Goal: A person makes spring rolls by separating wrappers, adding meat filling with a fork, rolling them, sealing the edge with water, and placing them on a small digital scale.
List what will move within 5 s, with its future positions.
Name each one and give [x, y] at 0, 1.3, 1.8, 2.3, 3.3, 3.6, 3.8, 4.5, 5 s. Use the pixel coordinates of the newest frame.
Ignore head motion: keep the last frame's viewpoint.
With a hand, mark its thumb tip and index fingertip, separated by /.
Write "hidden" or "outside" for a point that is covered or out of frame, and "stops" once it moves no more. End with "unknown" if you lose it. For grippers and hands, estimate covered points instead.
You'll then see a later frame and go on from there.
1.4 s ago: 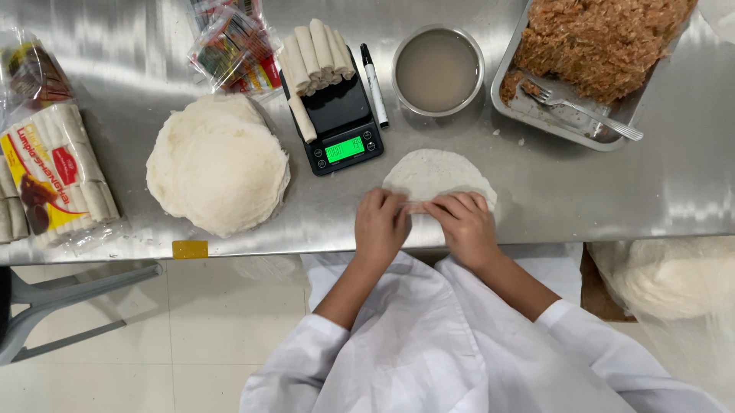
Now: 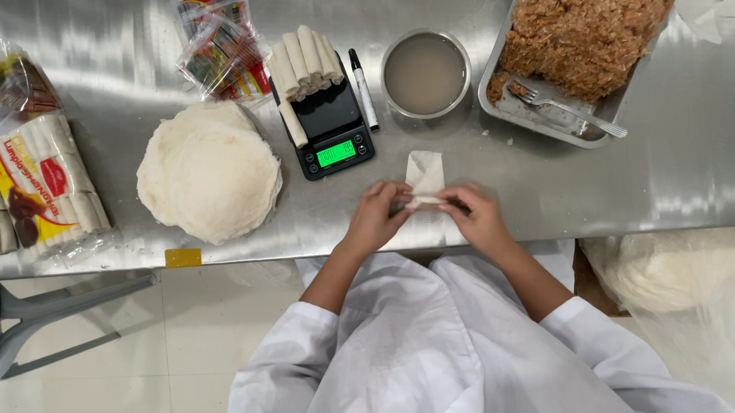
spring roll in white wrapper: [425, 186] [421, 182] [422, 183] [424, 179] [425, 163] [427, 210] [430, 230] [302, 116] [299, 118]
left hand: [411, 210]/[409, 193] [424, 209]/[430, 188] [420, 202]/[426, 189] [421, 193]/[427, 182] [413, 170]/[416, 161] [419, 219]/[416, 208] [426, 241]/[419, 215] [304, 139]/[287, 118] [301, 143]/[289, 124]
right hand: [440, 205]/[439, 196] [453, 143]/[441, 136] [450, 177]/[418, 171] [458, 176]/[423, 169] [440, 172]/[429, 159] [440, 212]/[430, 204] [444, 225]/[434, 213] [307, 128]/[306, 105] [314, 141]/[302, 117]

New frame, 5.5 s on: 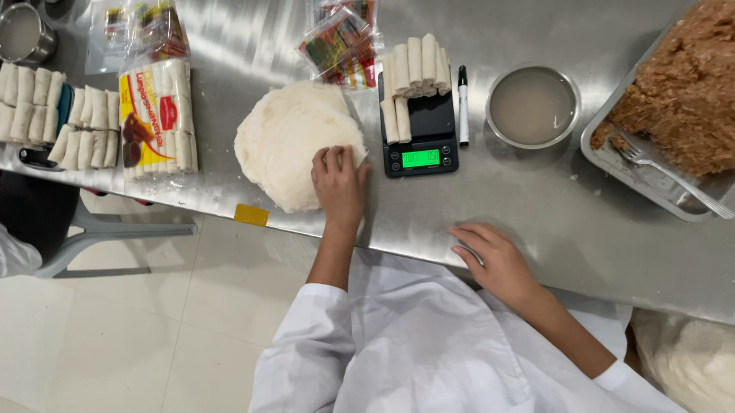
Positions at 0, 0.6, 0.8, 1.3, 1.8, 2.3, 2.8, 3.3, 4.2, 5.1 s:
spring roll wrapper, thin and white: hidden [227, 134] [230, 88] [290, 141] [224, 143] [493, 226] [490, 222] stops
round white wrapper: hidden [227, 134] [230, 88] [290, 141] [224, 143] [493, 226] stops
left hand: [367, 165]/[349, 149] [206, 122]/[202, 122] [242, 128]/[253, 116] [322, 184]/[322, 174] [253, 182]/[246, 181] [445, 240]/[444, 242] [448, 232]/[451, 233] [448, 233]/[451, 236] [445, 238]/[448, 228] [444, 235]/[445, 238]
right hand: [455, 248]/[451, 233] [447, 274]/[436, 261] [440, 275]/[428, 264] [433, 271]/[424, 263] [439, 264]/[425, 265] [576, 209]/[524, 191] [454, 245]/[458, 230] [456, 240]/[452, 231] stops

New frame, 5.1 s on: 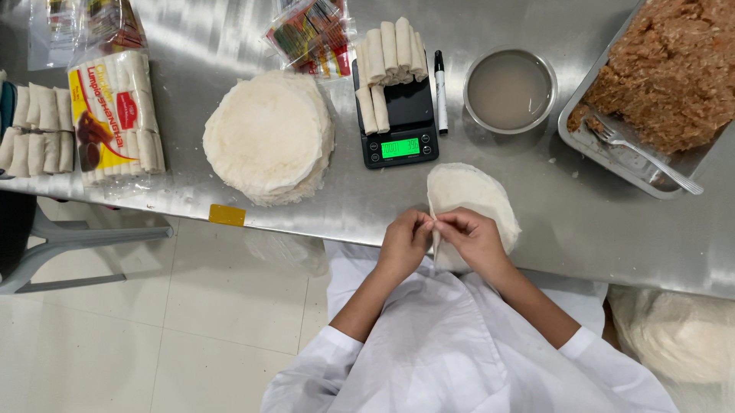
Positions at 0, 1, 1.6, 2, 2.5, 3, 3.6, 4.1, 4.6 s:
spring roll wrapper, thin and white: [471, 210] [433, 214] [448, 208] [458, 225] [433, 227] [427, 240] [402, 211] [219, 271] [381, 213]
round white wrapper: [473, 210] [433, 214] [450, 206] [469, 218] [455, 212] [452, 215] [458, 207] [361, 205] [273, 136]
left hand: [430, 223]/[431, 225] [385, 218]/[391, 217] [422, 228]/[404, 205] [411, 231]/[422, 218] [408, 219]/[410, 213] [411, 216]/[414, 214] [347, 195]/[356, 202] [183, 260]/[203, 255] [391, 219]/[409, 214]
right hand: [438, 224]/[435, 218] [460, 210]/[458, 205] [423, 227]/[413, 216] [433, 230]/[429, 218] [447, 224]/[438, 215] [442, 225]/[428, 211] [501, 187]/[488, 191] [354, 187]/[348, 189] [426, 218]/[416, 198]

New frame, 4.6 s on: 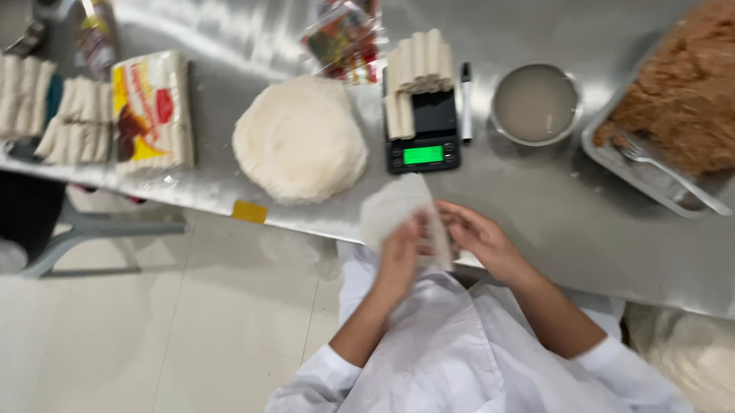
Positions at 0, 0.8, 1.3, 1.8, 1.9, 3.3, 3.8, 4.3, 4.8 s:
spring roll wrapper, thin and white: [402, 218] [500, 214] [498, 216] [502, 215] [502, 213] [498, 216] [501, 212] [498, 208] [498, 205]
metal fork: [673, 176] [666, 165] [676, 159] [671, 172] [673, 180] [662, 204] [696, 186] [686, 182] [686, 182]
left hand: [413, 224]/[430, 220] [544, 240]/[543, 199] [545, 245]/[547, 208] [529, 233]/[533, 223] [516, 259]/[516, 247] [483, 260]/[481, 228] [505, 243]/[497, 237] [496, 236]/[491, 234] [471, 226]/[473, 211]
right hand: [448, 225]/[437, 205] [673, 186]/[684, 162] [677, 164]/[677, 153] [663, 177]/[664, 170] [673, 187]/[674, 182] [676, 220]/[675, 209] [710, 203]/[713, 202] [503, 244]/[499, 230] [513, 232]/[516, 226]

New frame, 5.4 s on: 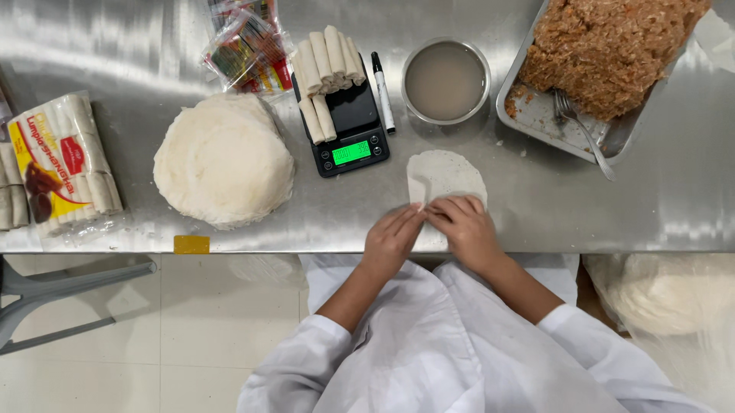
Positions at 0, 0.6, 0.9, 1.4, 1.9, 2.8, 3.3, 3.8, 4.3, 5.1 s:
spring roll wrapper, thin and white: [446, 189] [436, 189] [436, 186] [434, 178] [433, 194] [432, 194] [433, 201] [436, 190] [431, 186] [434, 169]
left hand: [421, 220]/[429, 212] [426, 221]/[440, 224] [423, 214]/[442, 200] [423, 198]/[431, 196] [417, 204]/[421, 201] [427, 211]/[436, 203] [428, 210]/[436, 199] [432, 197]/[436, 194] [420, 183]/[421, 182] [423, 175]/[425, 172]
right hand: [435, 216]/[423, 213] [447, 218]/[446, 202] [443, 217]/[436, 215] [445, 194]/[441, 190] [442, 207]/[442, 202] [468, 195]/[432, 188] [443, 196]/[413, 187] [485, 198]/[447, 182] [448, 188]/[440, 184] [452, 176]/[443, 170]

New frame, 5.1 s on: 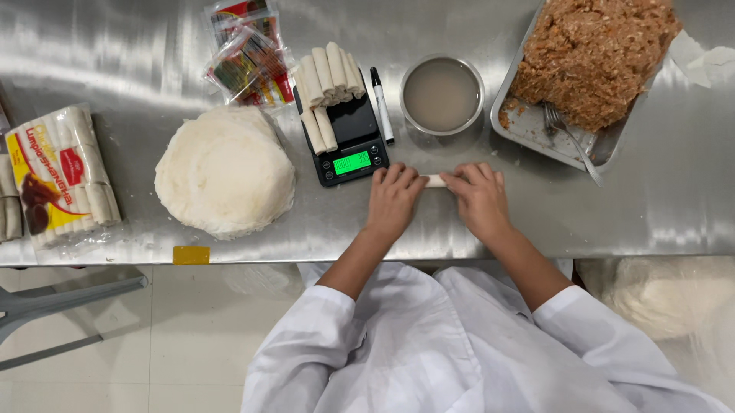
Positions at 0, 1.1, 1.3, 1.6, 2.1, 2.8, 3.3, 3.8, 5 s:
spring roll wrapper, thin and white: [434, 180] [337, 123] stops
round white wrapper: [224, 171] [224, 171] [224, 171] [225, 167] [418, 231] [457, 201] [457, 201] [458, 204] [452, 208]
left hand: [424, 186]/[425, 183] [359, 206]/[359, 197] [229, 189]/[186, 191] [218, 190]/[184, 196] [401, 236]/[404, 228] [415, 227]/[415, 223] [409, 210]/[409, 211] [409, 216]/[410, 218] [418, 236]/[425, 221]
right hand: [451, 187]/[442, 181] [345, 141]/[337, 128] [359, 175]/[347, 154] [380, 224]/[372, 210] [418, 247]/[428, 173] [462, 218]/[458, 201] [428, 243]/[421, 233] [431, 225]/[424, 222] [442, 221]/[442, 217]

